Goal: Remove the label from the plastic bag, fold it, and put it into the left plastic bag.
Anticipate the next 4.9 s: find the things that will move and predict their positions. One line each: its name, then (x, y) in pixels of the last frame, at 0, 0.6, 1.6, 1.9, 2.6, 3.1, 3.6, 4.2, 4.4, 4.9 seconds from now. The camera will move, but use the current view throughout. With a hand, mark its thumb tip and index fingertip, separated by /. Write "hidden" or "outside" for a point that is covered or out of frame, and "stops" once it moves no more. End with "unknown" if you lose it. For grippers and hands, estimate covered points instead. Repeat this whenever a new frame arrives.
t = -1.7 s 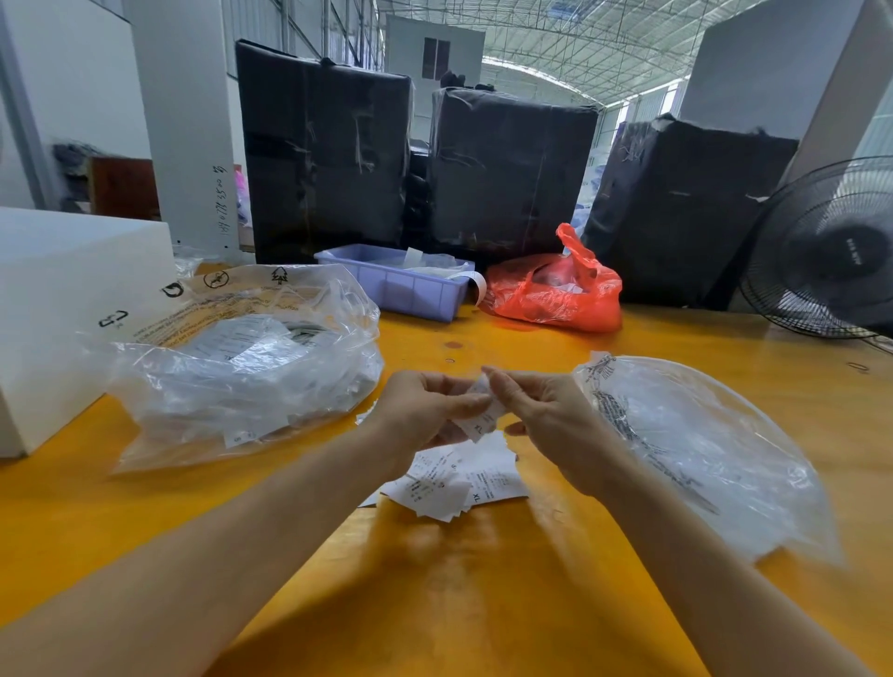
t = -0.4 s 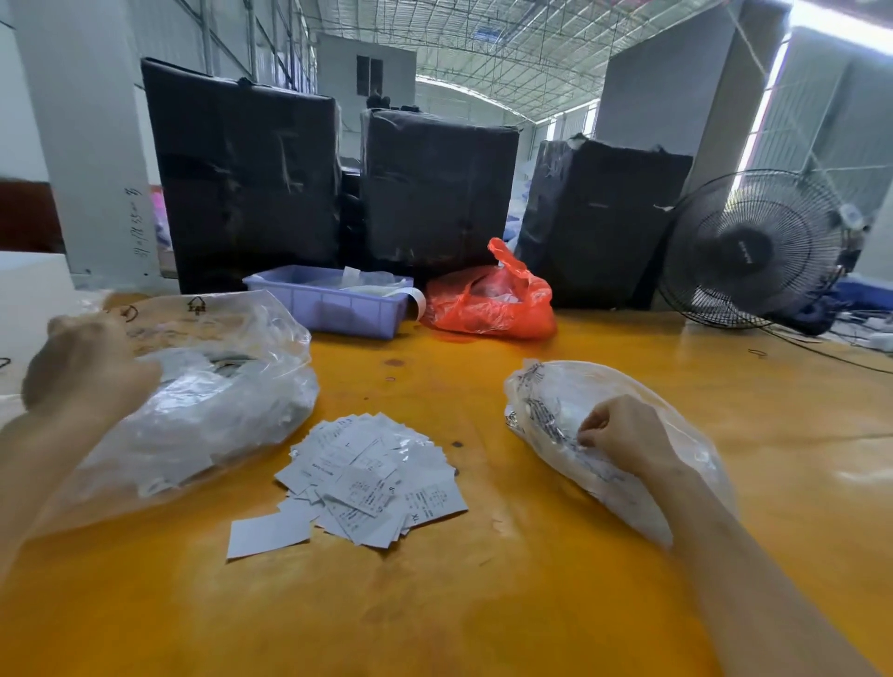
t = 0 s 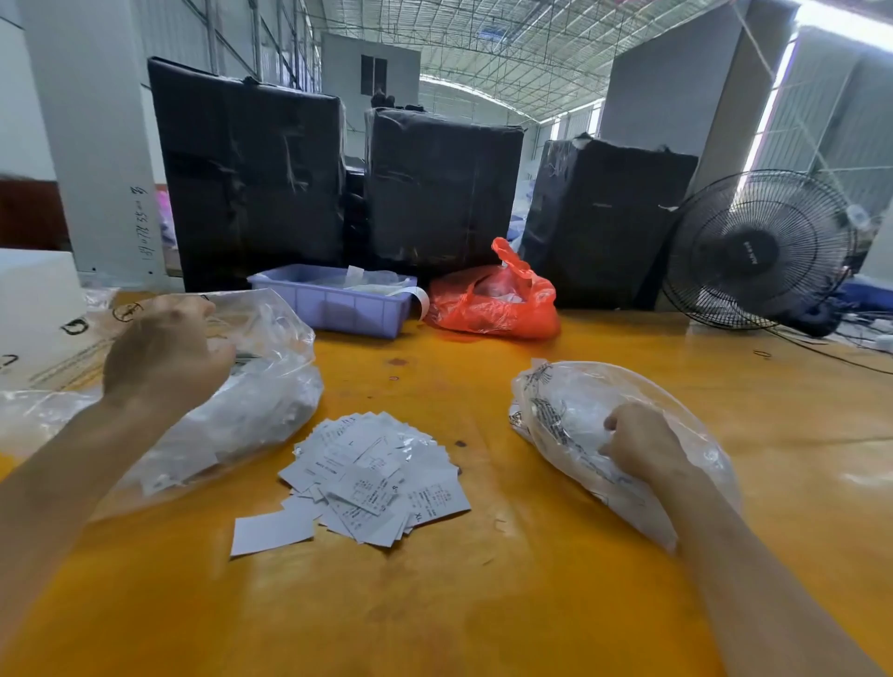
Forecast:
small clear plastic sleeve: hidden hidden (389, 376) (367, 374) (395, 413) (407, 415) (399, 402) (361, 375) (364, 393) (388, 406)
white printed paper label: hidden hidden hidden hidden hidden hidden hidden (391, 487) (392, 444) (450, 380)
left hand: (223, 343)/(202, 306) (297, 350)/(282, 313) (394, 392)/(396, 388) (369, 371)/(378, 378) (417, 439)/(412, 450) (411, 391)/(412, 414) (408, 417)/(400, 391) (369, 372)/(369, 385) (365, 400)/(368, 386) (396, 393)/(391, 399)
right hand: (614, 443)/(611, 427) (617, 392)/(611, 378) (401, 441)/(414, 392) (602, 373)/(611, 352) (401, 422)/(393, 410) (418, 387)/(418, 391) (417, 408)/(420, 401) (346, 499)/(373, 448) (380, 457)/(388, 468) (446, 380)/(453, 380)

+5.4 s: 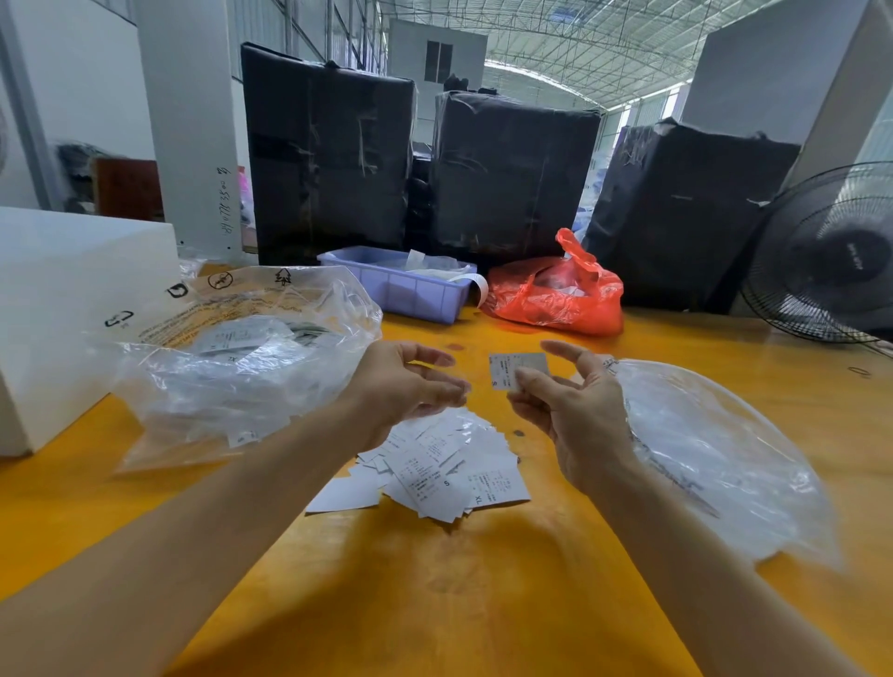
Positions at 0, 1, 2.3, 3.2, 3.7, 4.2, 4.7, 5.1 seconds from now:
small clear plastic sleeve: (460, 380) (478, 396) (480, 399) (479, 396) (475, 393) stops
white printed paper label: (518, 370) (491, 399) (515, 368) (510, 373) stops
left hand: (464, 396)/(456, 364) (485, 417)/(480, 405) (488, 392)/(488, 398) (487, 391)/(483, 396) (486, 398)/(478, 395) (487, 398)/(474, 385) stops
right hand: (517, 368)/(533, 346) (484, 394)/(474, 413) (506, 366)/(509, 367) (502, 371)/(507, 372) (495, 378)/(501, 381) (499, 371)/(509, 375) stops

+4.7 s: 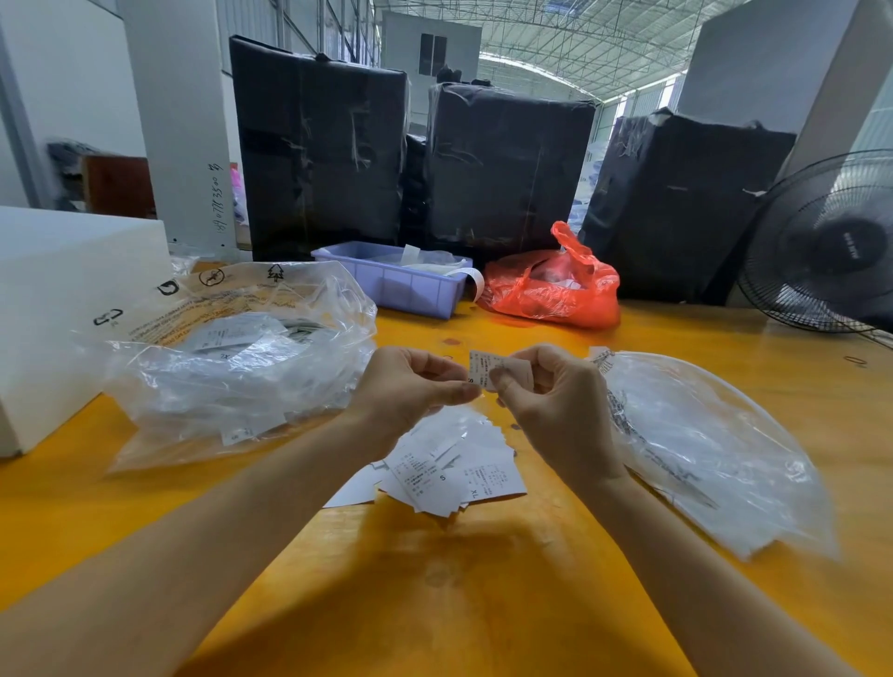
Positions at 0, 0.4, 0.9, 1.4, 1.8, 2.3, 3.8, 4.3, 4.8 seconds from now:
small clear plastic sleeve: (469, 380) (467, 380) (468, 381) (462, 388) (466, 400) (452, 403) hidden hidden hidden
white printed paper label: (500, 371) (504, 368) (493, 382) (480, 398) (468, 403) (452, 405) hidden hidden hidden
small clear plastic sleeve: hidden hidden hidden hidden hidden hidden hidden (528, 375) (465, 404)
left hand: (483, 389)/(470, 376) (478, 387)/(467, 373) (470, 374)/(463, 369) (463, 352)/(454, 368) (479, 368)/(464, 380) (470, 354)/(456, 367) (235, 328)/(200, 296) (469, 321)/(465, 343) (477, 380)/(477, 390)
right hand: (493, 366)/(499, 374) (497, 361)/(502, 368) (487, 379)/(490, 385) (469, 408)/(480, 401) (466, 403)/(477, 384) (461, 378)/(451, 364) (676, 409)/(685, 433) (544, 366)/(516, 370) (475, 375)/(456, 406)

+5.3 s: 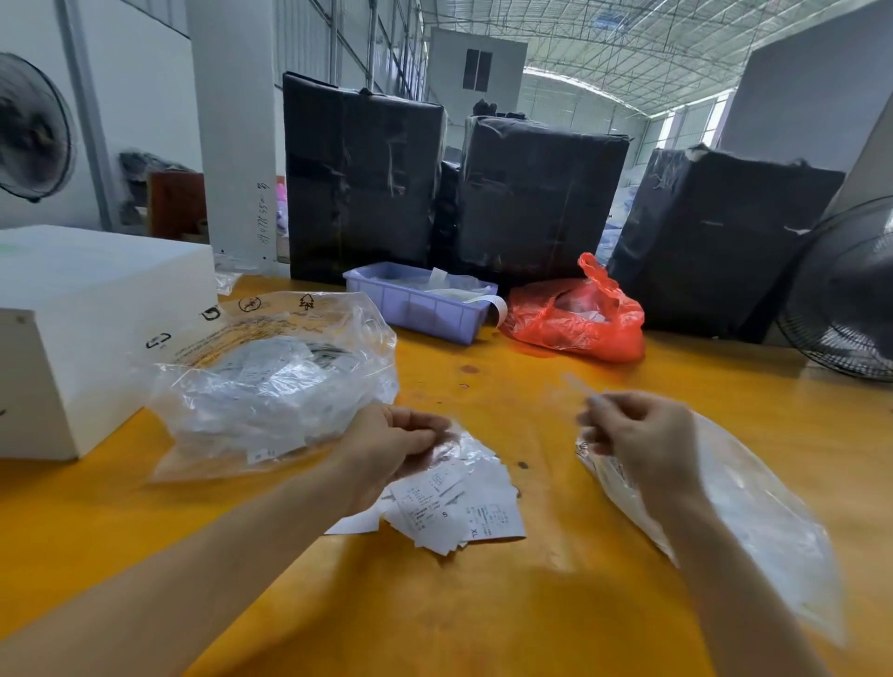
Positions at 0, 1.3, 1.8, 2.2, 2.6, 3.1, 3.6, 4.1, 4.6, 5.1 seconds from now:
small clear plastic sleeve: (449, 441) (362, 416) (382, 443) (416, 474) (427, 476) (426, 469) (413, 472) (410, 475) (420, 454) (257, 351)
white printed paper label: (430, 508) (430, 508) (435, 479) (479, 421) (471, 412) (455, 433) (444, 453) (413, 478) (421, 457) (249, 351)
left hand: (434, 441)/(449, 431) (379, 423)/(384, 423) (391, 438)/(399, 441) (424, 467)/(421, 467) (436, 477)/(437, 480) (439, 474)/(441, 478) (410, 433)/(438, 473) (411, 430)/(444, 464) (431, 455)/(440, 456) (232, 348)/(220, 336)
right hand: (589, 402)/(584, 413) (457, 447)/(458, 445) (420, 505)/(450, 505) (461, 444)/(460, 430) (451, 424)/(448, 417) (435, 451)/(433, 446) (436, 456)/(437, 431) (428, 440)/(413, 432) (445, 438)/(439, 433) (680, 478)/(691, 474)

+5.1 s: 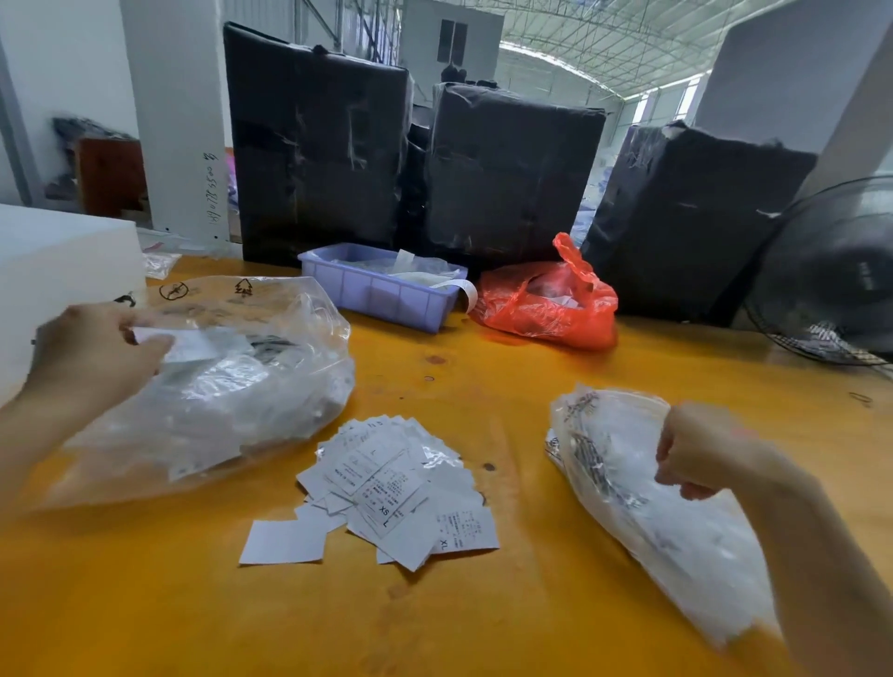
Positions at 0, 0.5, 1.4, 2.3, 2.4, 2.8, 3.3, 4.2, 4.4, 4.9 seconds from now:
small clear plastic sleeve: (188, 343) (193, 348) (204, 358) stops
white printed paper label: (179, 343) (185, 348) (201, 358) stops
small clear plastic sleeve: hidden hidden (418, 436) (420, 418) (428, 429) (447, 465) (393, 449) (414, 453) (417, 461) (375, 427)
left hand: (159, 341)/(145, 327) (232, 335)/(215, 289) (410, 473)/(403, 437) (409, 441)/(413, 448) (420, 453)/(418, 453) (431, 463)/(408, 477) (418, 471)/(405, 443) (412, 476)/(407, 443) (428, 488)/(422, 449) (376, 423)/(364, 422)
right hand: (655, 478)/(666, 472) (679, 470)/(663, 467) (441, 436)/(436, 419) (563, 406)/(567, 408) (496, 413)/(486, 407) (473, 455)/(470, 432) (632, 476)/(663, 478) (427, 453)/(426, 448) (421, 456)/(423, 460) (388, 500)/(414, 482)

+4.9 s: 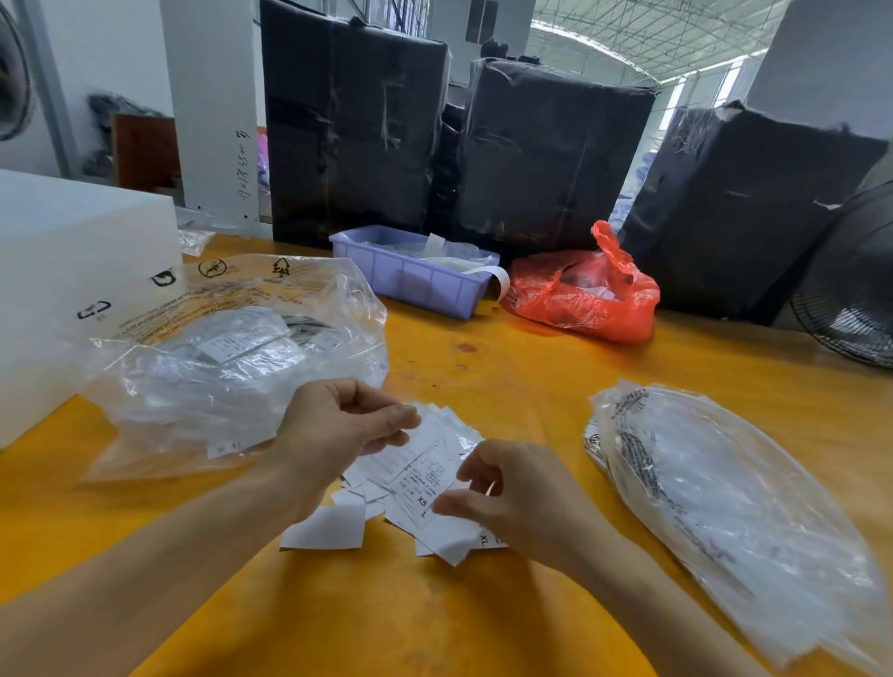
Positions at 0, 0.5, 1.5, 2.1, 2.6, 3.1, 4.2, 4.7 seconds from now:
small clear plastic sleeve: (416, 416) (396, 416) (439, 446) (443, 450) (435, 445) (428, 442) (426, 440) (433, 453)
white printed paper label: (423, 486) (452, 490) (476, 429) (479, 425) (475, 432) (474, 432) (471, 433) (461, 462)
left hand: (418, 413)/(403, 410) (401, 413)/(386, 408) (449, 466)/(428, 441) (445, 452)/(436, 440) (452, 465)/(438, 435) (452, 470)/(432, 438) (448, 468)/(430, 433) (449, 471)/(434, 440)
right hand: (427, 492)/(452, 474) (422, 502)/(448, 449) (490, 428)/(490, 425) (492, 425)/(494, 424) (489, 430)/(490, 431) (488, 430)/(488, 430) (485, 430)/(487, 437) (476, 455)/(478, 461)

